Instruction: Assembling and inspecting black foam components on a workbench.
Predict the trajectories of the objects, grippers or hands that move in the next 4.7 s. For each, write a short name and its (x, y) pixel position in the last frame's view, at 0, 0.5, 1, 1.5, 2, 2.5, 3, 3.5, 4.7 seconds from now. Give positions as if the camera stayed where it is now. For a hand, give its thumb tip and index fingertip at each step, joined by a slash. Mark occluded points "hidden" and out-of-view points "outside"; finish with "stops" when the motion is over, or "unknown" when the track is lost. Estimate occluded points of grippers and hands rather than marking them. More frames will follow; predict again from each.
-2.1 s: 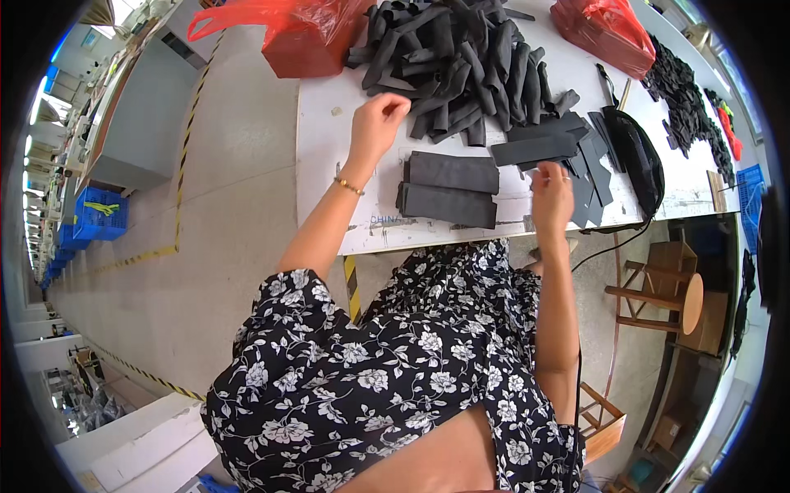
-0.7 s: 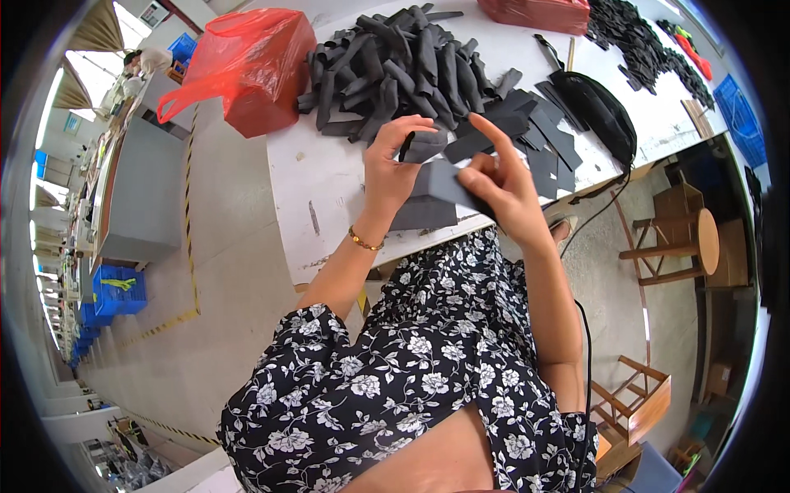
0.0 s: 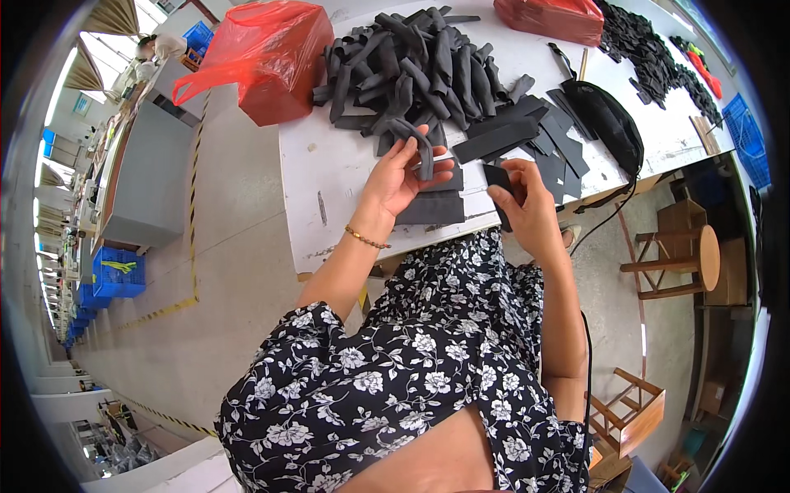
dark gray fabric sleeve: (415, 142) (424, 136) (406, 138) (404, 125) (409, 133) (426, 143) (406, 131) (407, 140) (436, 143)
flat black insert strip: (500, 195) (501, 216) (482, 222) (493, 193) (480, 165) (497, 164) (473, 162) (464, 182) (491, 165)
left hand: (413, 136)/(426, 129) (427, 138)/(437, 134) (400, 138)/(418, 136) (396, 130)/(405, 127) (405, 125)/(420, 122) (426, 133)/(435, 131) (447, 147)/(425, 118) (441, 139)/(464, 139) (440, 132)/(465, 126)
right hand: (490, 190)/(501, 168) (503, 185)/(509, 187) (472, 243)/(487, 221) (482, 207)/(494, 177) (467, 181)/(468, 156) (475, 173)/(471, 150) (467, 177)/(476, 138) (464, 193)/(472, 170) (493, 180)/(495, 175)

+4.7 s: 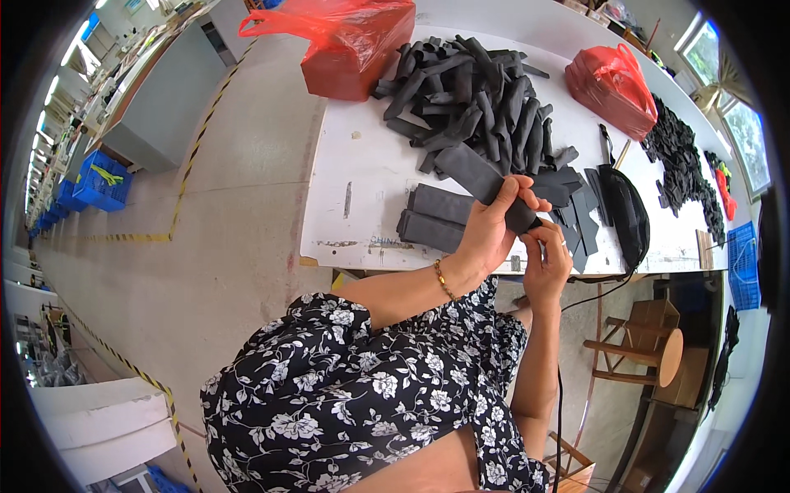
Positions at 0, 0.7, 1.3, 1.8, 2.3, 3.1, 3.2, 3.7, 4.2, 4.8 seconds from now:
dark gray fabric sleeve: (481, 181) (480, 186) (481, 185) (478, 188) (478, 167) (458, 229) (448, 227) (465, 238) stops
flat black insert strip: hidden hidden hidden hidden hidden (548, 242) (548, 242) (534, 237) (564, 211) (528, 221)
left hand: (507, 179)/(527, 182) (508, 182)/(525, 188) (507, 185)/(524, 190) (507, 190)/(525, 194) (482, 158)/(508, 156) (420, 190)/(423, 188) (411, 195)/(410, 194) (442, 140)/(439, 134) (442, 143)/(438, 143) (475, 147)/(473, 149)
right hand: (527, 236)/(532, 233) (524, 237)/(528, 235) (519, 235)/(524, 234) (517, 235)/(522, 232) (549, 226)/(544, 227) (495, 228)/(494, 232) (478, 234)/(483, 237) (530, 253)/(535, 241) (565, 218)/(578, 203) (512, 235)/(528, 206)

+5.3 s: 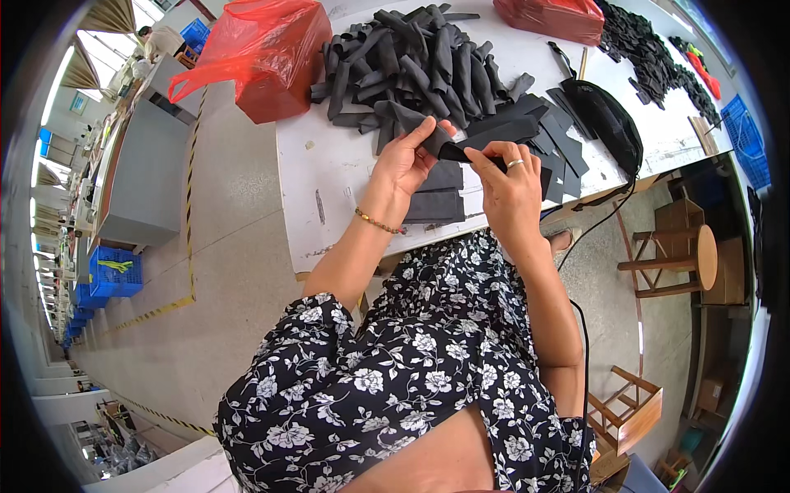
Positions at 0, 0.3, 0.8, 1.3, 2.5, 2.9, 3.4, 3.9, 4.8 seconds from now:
dark gray fabric sleeve: (413, 126) (419, 132) (402, 126) (426, 142) (429, 141) (439, 155) (426, 158) (408, 176) (385, 182)
flat black insert strip: (489, 164) (496, 164) (469, 174) (470, 172) hidden hidden hidden hidden hidden
left hand: (428, 118)/(436, 121) (434, 124)/(438, 124) (446, 125)/(465, 124) (465, 144)/(487, 144) (424, 116)/(450, 105) (399, 140)/(408, 136) (384, 142)/(397, 136) (353, 150)/(365, 146) (371, 117)/(374, 123)
right hand: (482, 171)/(473, 153) (490, 170)/(483, 151) (475, 197)/(483, 163) (479, 184)/(481, 177) (493, 164)/(499, 159) (492, 176)/(502, 170) (483, 182)/(490, 172) (461, 179)/(464, 178) (523, 189)/(522, 182)

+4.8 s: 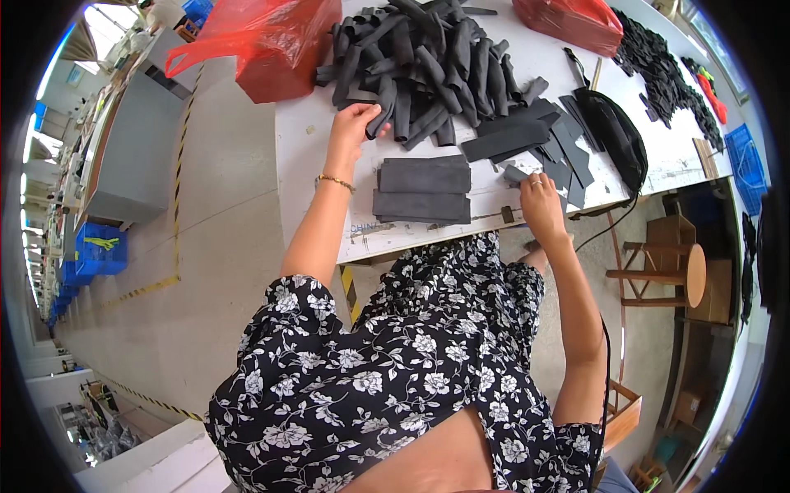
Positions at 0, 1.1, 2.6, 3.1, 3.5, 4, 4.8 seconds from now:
dark gray fabric sleeve: (384, 105) (416, 109) (402, 100) (416, 108) (426, 118) (423, 129) (440, 144)
flat black insert strip: (521, 179) (493, 152) (482, 169) (478, 172) (478, 183) (480, 180) hidden
left hand: (379, 106)/(380, 111) (419, 105)/(428, 105) (459, 108)/(474, 120) (453, 117)/(472, 124) (467, 131)/(485, 145) (463, 136)/(476, 144) (447, 126)/(474, 127)
right hand: (527, 193)/(526, 186) (490, 169)/(496, 141) (481, 187)/(493, 164) (472, 187)/(476, 172) (472, 187)/(481, 173) (482, 197)/(489, 185) (493, 186)/(498, 183)

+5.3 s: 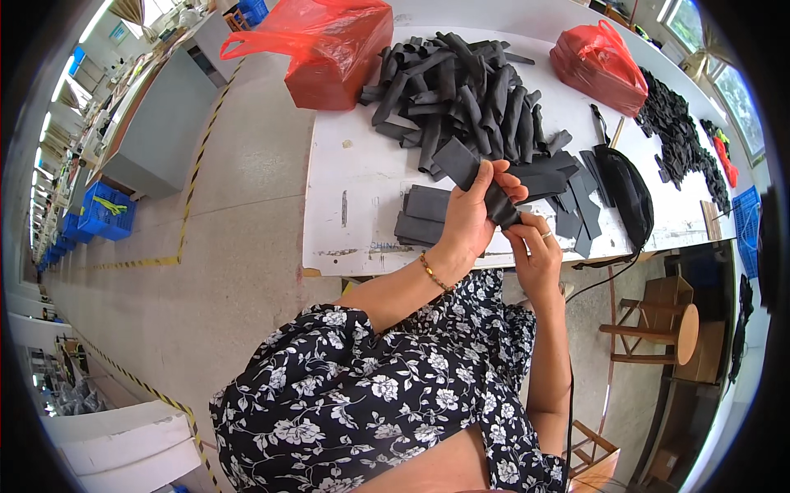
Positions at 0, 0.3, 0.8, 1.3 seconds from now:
dark gray fabric sleeve: (475, 181) (478, 183) (475, 181) (464, 168)
left hand: (483, 161)/(503, 166) (452, 141)/(469, 140) (435, 142)/(455, 140) (419, 122)/(437, 121)
right hand: (509, 233)/(516, 230) (514, 228)/(518, 221) (543, 208)/(546, 199) (481, 200)/(502, 176)

